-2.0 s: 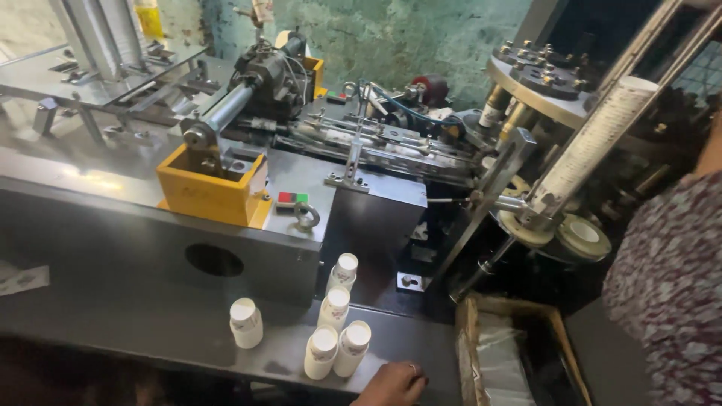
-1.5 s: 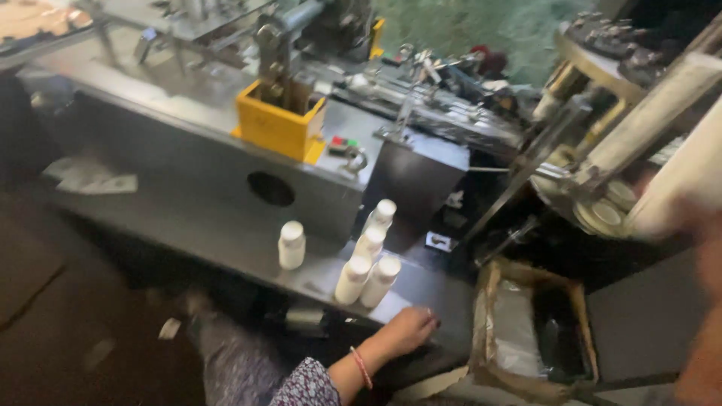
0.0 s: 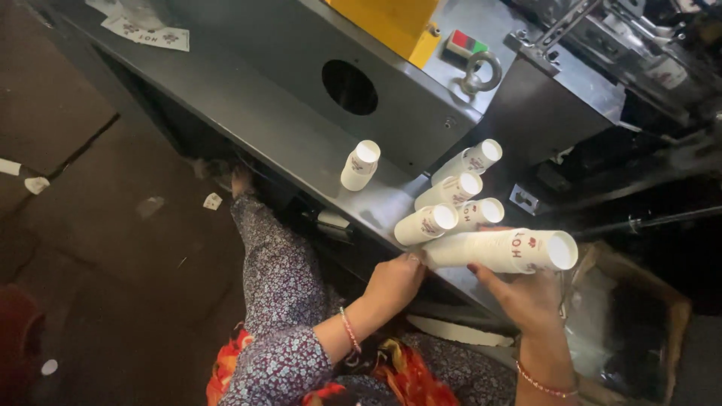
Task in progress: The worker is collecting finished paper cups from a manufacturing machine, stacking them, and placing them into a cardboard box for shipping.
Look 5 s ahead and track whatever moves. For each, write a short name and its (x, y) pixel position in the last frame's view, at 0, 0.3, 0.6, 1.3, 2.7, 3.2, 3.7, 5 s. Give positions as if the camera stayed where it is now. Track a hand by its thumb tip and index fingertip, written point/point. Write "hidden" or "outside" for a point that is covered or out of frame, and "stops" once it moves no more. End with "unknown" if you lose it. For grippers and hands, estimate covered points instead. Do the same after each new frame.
tall stack of white paper cups: (502, 250) (505, 245) (503, 243) (479, 276) (476, 265) stops
clear plastic bag: hidden hidden hidden hidden hidden hidden (518, 361) (476, 320)
left hand: (424, 268)/(419, 262) (441, 256)/(432, 260) (445, 255)/(437, 267) (446, 260)/(436, 278) (389, 335)/(372, 339) (397, 350)/(398, 356) (492, 319)/(493, 320) (479, 365)/(483, 359)
right hand: (471, 266)/(484, 236) (468, 260)/(481, 230) (466, 261)/(477, 232) (461, 294)/(468, 269) (506, 256)/(523, 245) (571, 303)/(568, 301) (531, 350)/(528, 344) (454, 302)/(455, 293)

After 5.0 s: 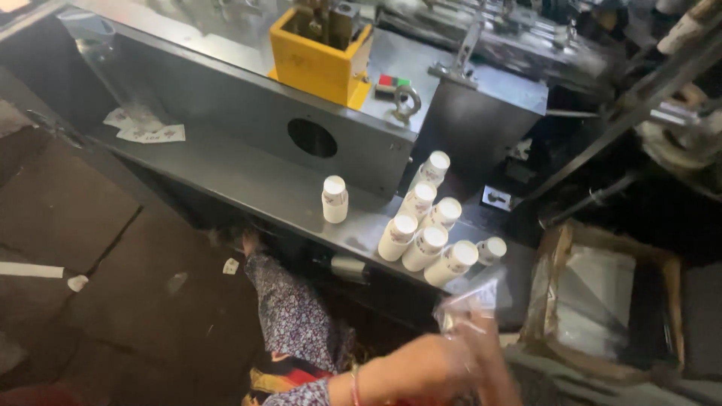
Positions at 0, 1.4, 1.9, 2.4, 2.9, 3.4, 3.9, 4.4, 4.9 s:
tall stack of white paper cups: (451, 263) (455, 377) hidden hidden hidden hidden hidden hidden hidden
stack of white paper cups: (442, 215) (442, 215) (442, 215) (442, 215) (442, 215) (451, 207) (452, 242) stops
clear plastic bag: (468, 310) (454, 374) hidden hidden hidden hidden hidden hidden hidden
clear plastic bag: hidden hidden hidden (587, 278) (473, 317) (421, 343) (466, 320) (459, 332) (479, 277)
left hand: (466, 347)/(469, 340) (474, 358)/(469, 345) (465, 326)/(465, 329) (461, 303)/(462, 310) (474, 297)/(475, 299) (428, 305)/(418, 308) (441, 311)/(460, 295) (444, 302)/(446, 315) (445, 267)/(449, 267)
right hand: (452, 302)/(453, 293) (469, 368)/(482, 350) (589, 284)/(588, 289) (596, 284)/(595, 275) (491, 324)/(484, 317) (454, 219)/(462, 199) (478, 287)/(478, 270) (473, 311)/(466, 316) (482, 245)/(480, 247)

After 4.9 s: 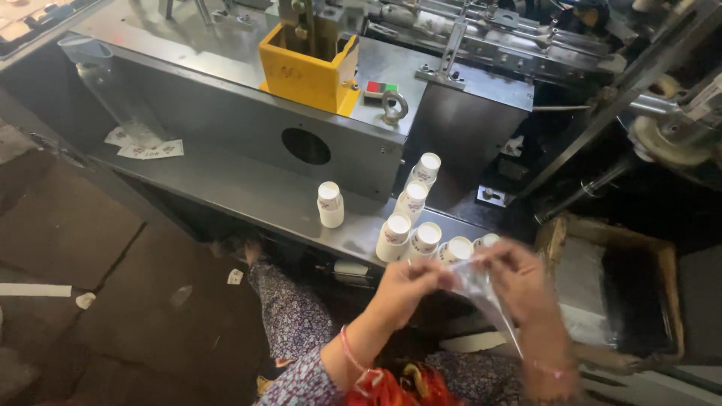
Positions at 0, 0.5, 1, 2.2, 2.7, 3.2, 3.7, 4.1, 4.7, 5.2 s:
stack of white paper cups: (455, 253) (436, 318) (453, 362) hidden hidden hidden hidden hidden hidden hidden
stack of white paper cups: (410, 202) (410, 202) (410, 202) (410, 202) (410, 202) (411, 197) (450, 253) stops
clear plastic bag: (479, 291) (437, 324) (456, 355) hidden hidden hidden hidden hidden hidden hidden
clear plastic bag: hidden hidden hidden (559, 282) (461, 336) (436, 352) (458, 346) (463, 324) (461, 335) (475, 268)
left hand: (444, 282)/(448, 282) (418, 293)/(419, 290) (456, 339)/(466, 327) (448, 314)/(451, 323) (451, 305)/(451, 307) (425, 310)/(415, 314) (436, 318)/(444, 312) (444, 306)/(459, 290) (455, 330)/(444, 329) (434, 256)/(436, 257)
right hand: (481, 258)/(479, 260) (445, 280)/(445, 277) (485, 313)/(483, 307) (577, 294)/(575, 283) (478, 331)/(474, 328) (413, 203)/(416, 186) (461, 262)/(472, 243) (467, 320)/(467, 316) (456, 302)/(456, 305) (477, 235)/(470, 233)

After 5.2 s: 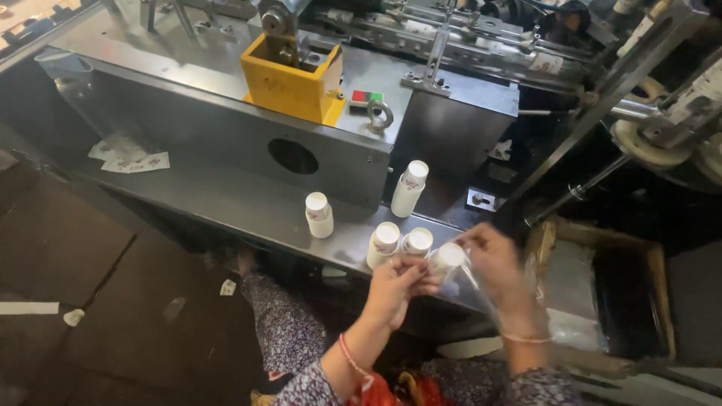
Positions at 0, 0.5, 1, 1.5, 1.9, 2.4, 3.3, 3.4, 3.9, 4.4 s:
stack of white paper cups: (444, 262) (443, 362) (455, 380) hidden hidden hidden hidden hidden hidden hidden
stack of white paper cups: (410, 188) (410, 188) (410, 188) (410, 188) (410, 188) (410, 188) (438, 209) (455, 229) (446, 262) (448, 260)
clear plastic bag: (465, 276) (444, 359) (458, 375) hidden hidden hidden hidden hidden hidden hidden
left hand: (423, 266)/(426, 266) (432, 293)/(432, 287) (466, 377)/(463, 355) (437, 322)/(439, 324) (424, 327)/(427, 328) (427, 331)/(426, 330) (397, 319)/(398, 319) (405, 322)/(405, 321) (421, 336)/(418, 334) (429, 344)/(428, 342)
right hand: (466, 243)/(460, 240) (453, 297)/(450, 295) (490, 339)/(498, 335) (648, 389)/(640, 377) (654, 296)/(657, 300) (653, 297)/(660, 301) (423, 229)/(439, 204) (436, 250)/(453, 228) (428, 281)/(452, 263) (553, 282)/(539, 279)

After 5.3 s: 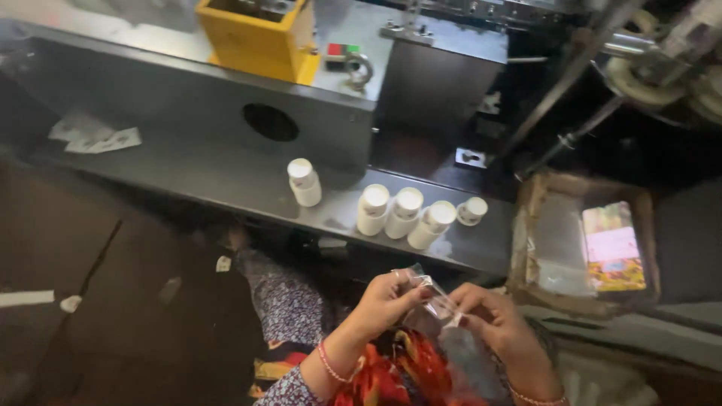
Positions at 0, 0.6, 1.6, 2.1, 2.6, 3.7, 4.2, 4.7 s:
stack of white paper cups: (431, 224) (431, 224) (431, 224) (430, 258) (432, 341) hidden hidden hidden
clear plastic bag: (447, 321) (445, 322) (456, 302) (436, 254) (433, 330) hidden hidden hidden
left hand: (423, 291)/(422, 300) (408, 281)/(406, 282) (439, 310)/(442, 303) (400, 267)/(402, 264) (429, 278)/(435, 276) (460, 257)/(455, 256) stops
right hand: (461, 324)/(462, 323) (479, 328)/(470, 326) (443, 271)/(443, 270) (441, 252)/(434, 236) (437, 304)/(433, 300) outside unknown

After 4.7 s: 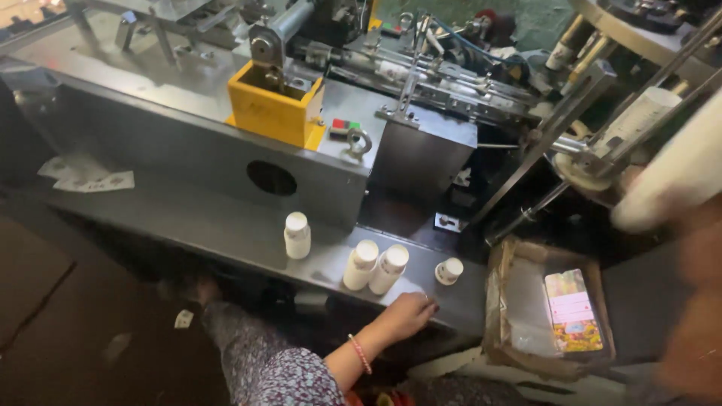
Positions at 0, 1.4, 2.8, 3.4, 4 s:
tall stack of white paper cups: (675, 175) (436, 274) (418, 303) (420, 290) (413, 278)
stack of white paper cups: hidden hidden (391, 257) (382, 243) (379, 232)
left hand: (437, 306)/(433, 311) (388, 304)/(384, 298) (399, 257)/(394, 248) (394, 272)/(389, 261) (399, 293)/(397, 310)
right hand: (615, 252)/(642, 206) (412, 290)/(415, 264) (403, 321)/(407, 299) (407, 312)/(409, 291) (408, 289)/(418, 261)

